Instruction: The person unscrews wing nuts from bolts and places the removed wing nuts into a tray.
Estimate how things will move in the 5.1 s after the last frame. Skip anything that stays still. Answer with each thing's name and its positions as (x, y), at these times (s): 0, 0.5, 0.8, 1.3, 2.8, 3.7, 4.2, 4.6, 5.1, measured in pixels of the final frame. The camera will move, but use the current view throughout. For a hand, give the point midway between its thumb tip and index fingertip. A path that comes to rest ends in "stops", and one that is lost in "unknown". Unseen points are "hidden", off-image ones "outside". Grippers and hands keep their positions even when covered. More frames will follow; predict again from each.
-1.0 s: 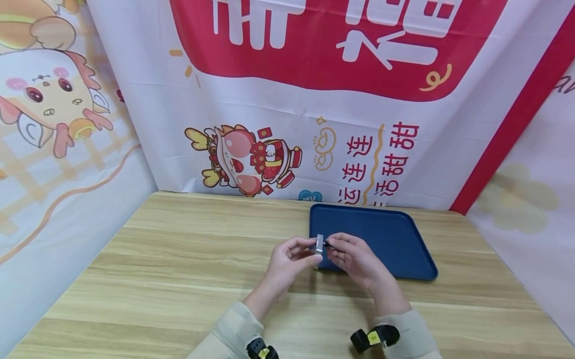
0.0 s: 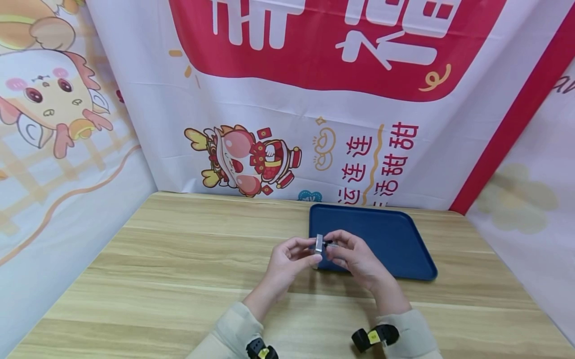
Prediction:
right hand: (321, 242) (322, 236) (322, 239) (320, 243) (325, 240) (321, 243) (322, 238) (331, 234) (326, 238)

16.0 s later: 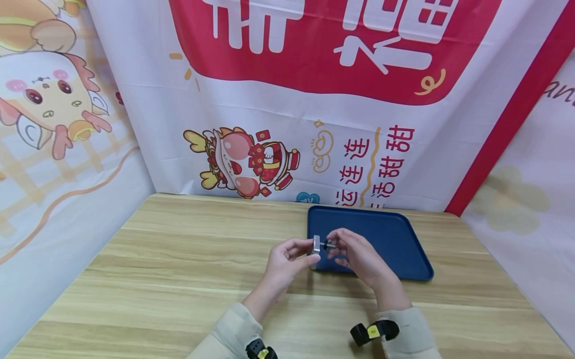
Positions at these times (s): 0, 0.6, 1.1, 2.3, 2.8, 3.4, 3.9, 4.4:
right hand: (327, 234) (323, 238) (323, 240) (320, 244) (324, 236) (323, 238) (323, 240) (321, 244)

